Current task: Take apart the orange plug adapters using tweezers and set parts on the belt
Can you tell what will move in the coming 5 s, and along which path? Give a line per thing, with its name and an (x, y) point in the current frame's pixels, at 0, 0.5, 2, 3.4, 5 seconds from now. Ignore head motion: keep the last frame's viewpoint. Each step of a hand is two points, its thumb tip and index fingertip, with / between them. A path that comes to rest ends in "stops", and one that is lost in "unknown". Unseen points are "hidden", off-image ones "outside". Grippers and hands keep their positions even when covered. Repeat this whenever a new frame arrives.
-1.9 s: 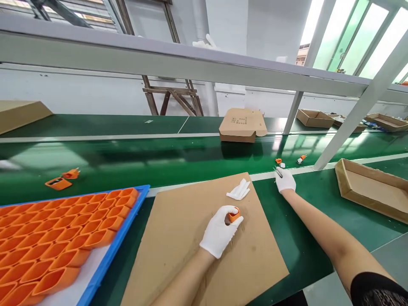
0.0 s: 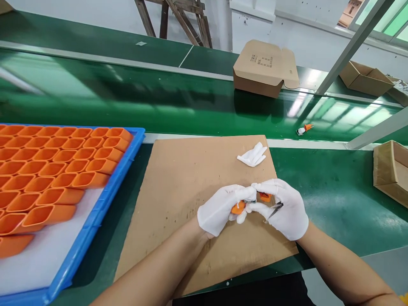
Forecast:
hollow orange adapter shell: (238, 207) (239, 210) (236, 190) (246, 192) (242, 211)
orange plug cap with wired circuit module: (260, 196) (260, 197) (264, 192) (270, 189) hidden
metal tweezers: (276, 210) (278, 200) (289, 189) (288, 202) hidden
left hand: (255, 194)/(244, 208) (262, 191)/(248, 209) (255, 197)/(251, 183) (245, 180)/(253, 189) (259, 189)/(249, 200)
right hand: (249, 205)/(250, 187) (248, 207)/(249, 194) (257, 197)/(259, 182) (261, 193)/(261, 177) unknown

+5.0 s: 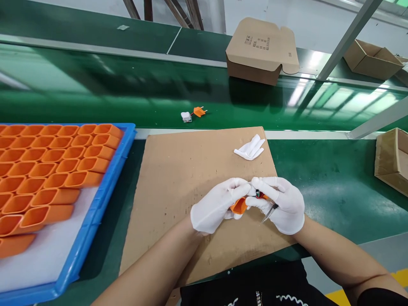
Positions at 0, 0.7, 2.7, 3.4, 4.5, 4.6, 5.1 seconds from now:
hollow orange adapter shell: (239, 206) (238, 200) (243, 192) (244, 189) (247, 192) (247, 194) (247, 197)
orange plug cap with wired circuit module: hidden (257, 184) (260, 191) (254, 187) (256, 205) (258, 206) (261, 207)
metal tweezers: hidden (274, 203) (261, 220) (262, 217) (276, 189) stops
left hand: (256, 184)/(247, 194) (246, 175)/(247, 190) (252, 202)/(249, 181) (256, 194)/(252, 177) (253, 201)/(253, 181) (254, 202)/(255, 183) (259, 204)/(258, 187)

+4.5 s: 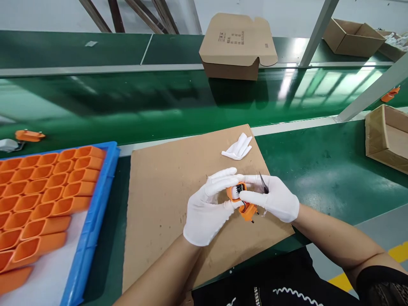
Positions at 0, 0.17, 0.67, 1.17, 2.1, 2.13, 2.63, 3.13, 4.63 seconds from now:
hollow orange adapter shell: (234, 193) (234, 194) (235, 197) (233, 189) (232, 187) (230, 186) (237, 193) hidden (222, 188)
orange plug cap with wired circuit module: (245, 204) (247, 204) (250, 205) (246, 190) (249, 189) (249, 188) (249, 202) (245, 189) (245, 184)
metal tweezers: (264, 184) (264, 183) (265, 184) (262, 195) (249, 217) (254, 214) (269, 182) (264, 189) (268, 192)
left hand: (242, 201)/(238, 181) (244, 201)/(240, 183) (248, 202)/(245, 186) (238, 194)/(236, 178) (239, 191)/(235, 175) (240, 191)/(235, 175) (247, 200)/(242, 183) unknown
right hand: (236, 198)/(228, 182) (235, 200)/(226, 187) (237, 202)/(234, 198) (238, 196)/(232, 179) (243, 198)/(233, 180) (244, 195)/(235, 178) (238, 196)/(231, 183) (236, 199)/(235, 174) (245, 189)/(237, 179)

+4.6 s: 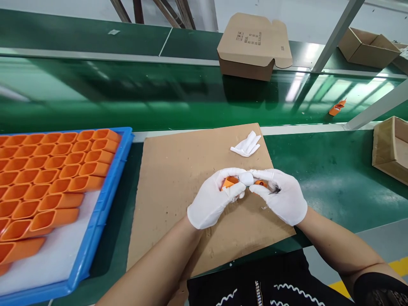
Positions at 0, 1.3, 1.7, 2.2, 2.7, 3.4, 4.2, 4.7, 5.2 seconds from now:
hollow orange adapter shell: (231, 182) (234, 183) (233, 186) (234, 188) (241, 188) (241, 185) (245, 193) (244, 196) (243, 201)
orange plug cap with wired circuit module: (253, 180) (260, 181) (254, 187) (249, 188) (260, 188) (255, 189) (260, 201) (251, 211) (256, 210)
metal tweezers: (275, 190) (288, 199) (285, 209) (276, 214) (258, 218) (279, 177) (275, 180) (270, 183) (266, 186)
left hand: (249, 180)/(248, 177) (246, 190)/(239, 172) (237, 191)/(240, 177) (239, 192)/(245, 178) (247, 192)/(250, 177) (253, 194)/(247, 174) (258, 201)/(257, 181) (258, 203)/(257, 176) (262, 206)/(260, 188)
right hand: (253, 185)/(246, 174) (260, 188)/(263, 170) (260, 191)/(258, 176) (259, 189)/(249, 184) (265, 187)/(247, 182) (252, 178)/(246, 174) (250, 197)/(249, 195) unknown

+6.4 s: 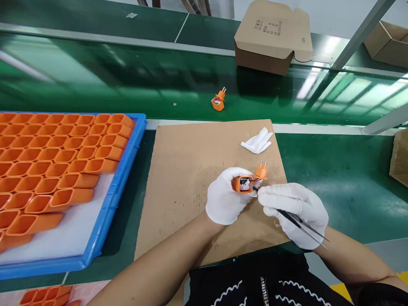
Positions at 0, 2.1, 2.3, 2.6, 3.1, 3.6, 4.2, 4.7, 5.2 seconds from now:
metal tweezers: (295, 221) (291, 232) (287, 223) (294, 220) (292, 226) (292, 217) (286, 194) (286, 189) (287, 187)
right hand: (269, 212)/(265, 198) (274, 214)/(253, 216) (273, 212)/(252, 210) (274, 207)/(259, 210) (276, 215)/(258, 211) (273, 206)/(258, 210) (269, 193)/(265, 198) (268, 190)/(266, 192) (269, 190)/(267, 192)

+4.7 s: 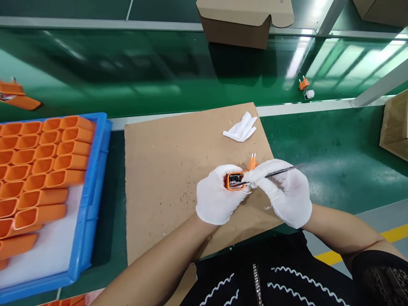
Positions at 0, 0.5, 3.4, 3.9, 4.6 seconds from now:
hollow orange adapter shell: (235, 181) (234, 182) hidden hidden (238, 192)
orange plug cap with wired circuit module: (248, 170) (247, 171) hidden hidden (251, 179)
metal tweezers: (270, 175) (271, 173) (275, 184) (294, 193) (278, 188)
right hand: (253, 179)/(248, 181) (252, 179)/(249, 182) (254, 188)/(250, 195) (267, 192)/(250, 197) (259, 190)/(246, 196)

